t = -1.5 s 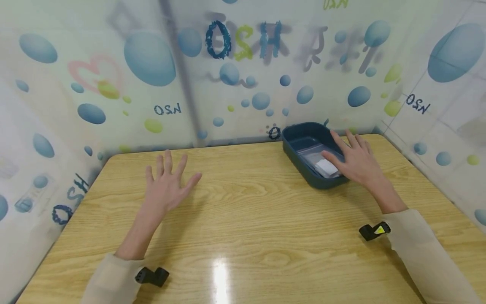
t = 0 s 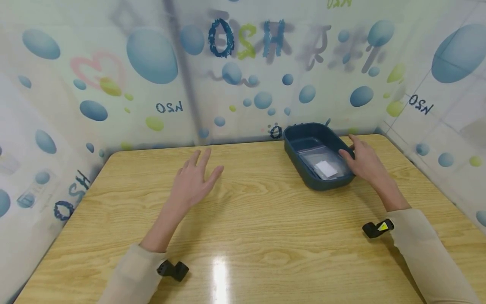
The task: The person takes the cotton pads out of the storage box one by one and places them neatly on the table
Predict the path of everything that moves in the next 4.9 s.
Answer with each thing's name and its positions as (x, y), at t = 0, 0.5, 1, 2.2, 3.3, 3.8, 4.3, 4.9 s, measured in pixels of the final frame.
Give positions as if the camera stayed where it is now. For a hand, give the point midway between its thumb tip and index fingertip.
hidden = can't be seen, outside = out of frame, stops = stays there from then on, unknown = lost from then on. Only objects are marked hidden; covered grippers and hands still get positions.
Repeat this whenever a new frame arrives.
dark blue plastic storage box: (319, 156) (319, 157) (317, 158) (308, 158) (302, 158) stops
cotton pad in clear bag: (323, 165) (321, 166) (317, 167) (308, 167) (303, 168) stops
left hand: (211, 157) (216, 155) (223, 153) (242, 150) (263, 149) (273, 149) (282, 151) (289, 154)
right hand: (342, 142) (343, 144) (339, 149) (329, 154) (324, 155) stops

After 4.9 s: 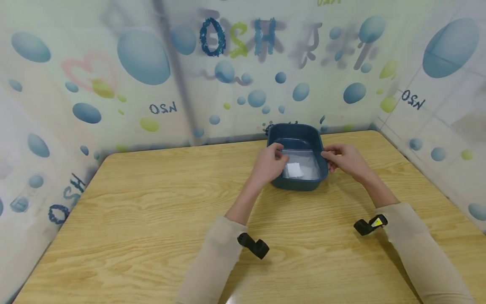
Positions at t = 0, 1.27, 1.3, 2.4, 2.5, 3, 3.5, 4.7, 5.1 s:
cotton pad in clear bag: (298, 166) (300, 166) (300, 166) (302, 166) (303, 166) (304, 165) (303, 164) (300, 153) (293, 150)
left hand: (282, 152) (286, 161) (286, 161) (286, 162) (285, 163) (290, 155) (291, 152) (284, 139) (277, 137)

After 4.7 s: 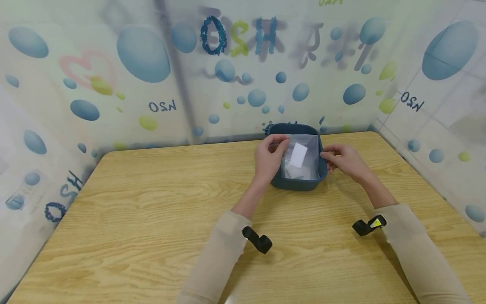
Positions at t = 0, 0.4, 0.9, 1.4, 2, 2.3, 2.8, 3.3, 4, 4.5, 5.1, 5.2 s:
dark blue plastic storage box: (298, 157) (299, 157) (300, 157) (304, 157) (309, 157) stops
cotton pad in clear bag: (300, 153) (293, 150) (281, 149) (274, 145) (266, 143) (262, 144) (257, 149) (256, 156) (256, 162) stops
left hand: (284, 139) (277, 137) (266, 135) (257, 133) (249, 132) (245, 132) (240, 137) (241, 145) (242, 153) (240, 157) stops
right hand: (317, 153) (319, 153) (321, 153) (324, 151) (327, 150) stops

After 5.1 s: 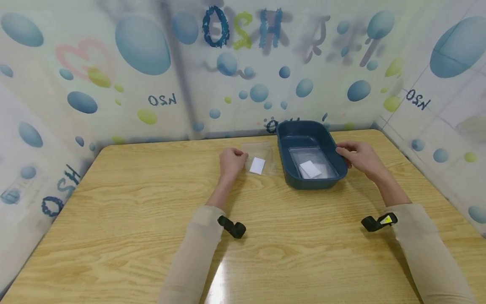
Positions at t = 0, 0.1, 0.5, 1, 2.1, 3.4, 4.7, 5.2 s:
left hand: (241, 155) (242, 155) (241, 154) (241, 149) (252, 139) (271, 138) (292, 145) (296, 147)

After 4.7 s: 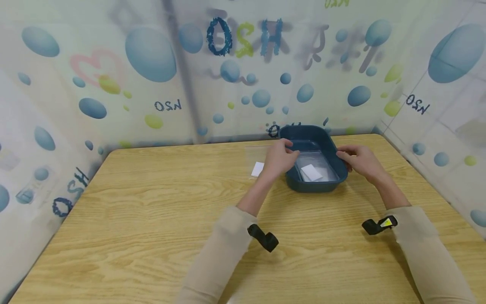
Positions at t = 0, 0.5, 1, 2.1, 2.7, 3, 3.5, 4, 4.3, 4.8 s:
left hand: (292, 148) (297, 151) (300, 154) (296, 154) (301, 162) (300, 161) (305, 154) (307, 151) (306, 149) (303, 147)

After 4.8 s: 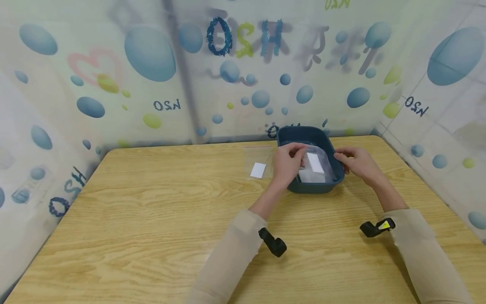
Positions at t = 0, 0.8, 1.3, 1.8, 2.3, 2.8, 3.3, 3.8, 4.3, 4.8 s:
cotton pad in clear bag: (315, 161) (308, 160) (300, 157) (288, 155) (277, 151) (264, 149) (254, 148) (244, 150) (236, 153) (230, 157)
left hand: (303, 148) (294, 146) (286, 144) (273, 140) (261, 137) (249, 136) (239, 136) (228, 139) (221, 143) (215, 148)

